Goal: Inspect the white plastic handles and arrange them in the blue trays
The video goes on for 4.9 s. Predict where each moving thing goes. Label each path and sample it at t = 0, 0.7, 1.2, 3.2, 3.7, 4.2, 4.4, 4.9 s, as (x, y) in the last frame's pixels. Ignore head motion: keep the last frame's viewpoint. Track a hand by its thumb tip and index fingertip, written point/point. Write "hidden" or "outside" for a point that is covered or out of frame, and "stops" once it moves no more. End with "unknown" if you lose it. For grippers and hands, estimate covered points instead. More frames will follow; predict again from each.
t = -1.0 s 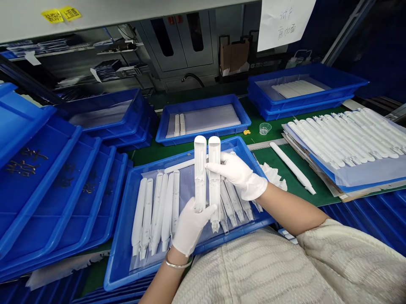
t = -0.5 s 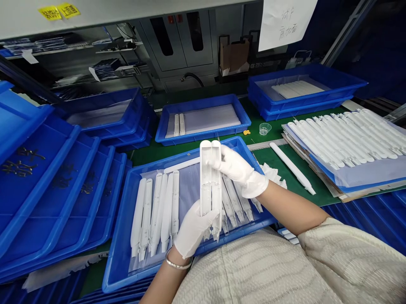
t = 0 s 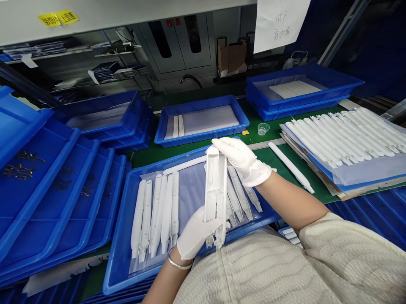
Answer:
white plastic handle: (211, 194) (198, 193) (200, 201) (197, 201) stops
white plastic handle: (221, 196) (206, 193) (208, 199) (209, 200) (209, 200) (209, 200) hidden hidden
white plastic handle: (160, 213) (160, 213) (160, 213) (126, 210) (140, 203) (181, 192) (190, 189) (199, 184)
white plastic handle: (167, 212) (167, 212) (167, 212) (164, 211) (169, 200) (192, 190) (199, 187) (210, 184)
left hand: (223, 221)/(222, 210) (209, 205)/(201, 191) (203, 212)/(196, 194) (141, 213)/(147, 206) (151, 206)/(156, 200) (188, 196)/(192, 190) (204, 202)/(199, 188) (217, 206)/(215, 192)
right hand: (213, 140)/(211, 156) (189, 157)/(198, 160) (189, 170)/(197, 169) (162, 181)/(170, 178) (165, 160)/(170, 164) (183, 146)/(193, 150) (189, 143)/(201, 146) (192, 152)/(194, 156)

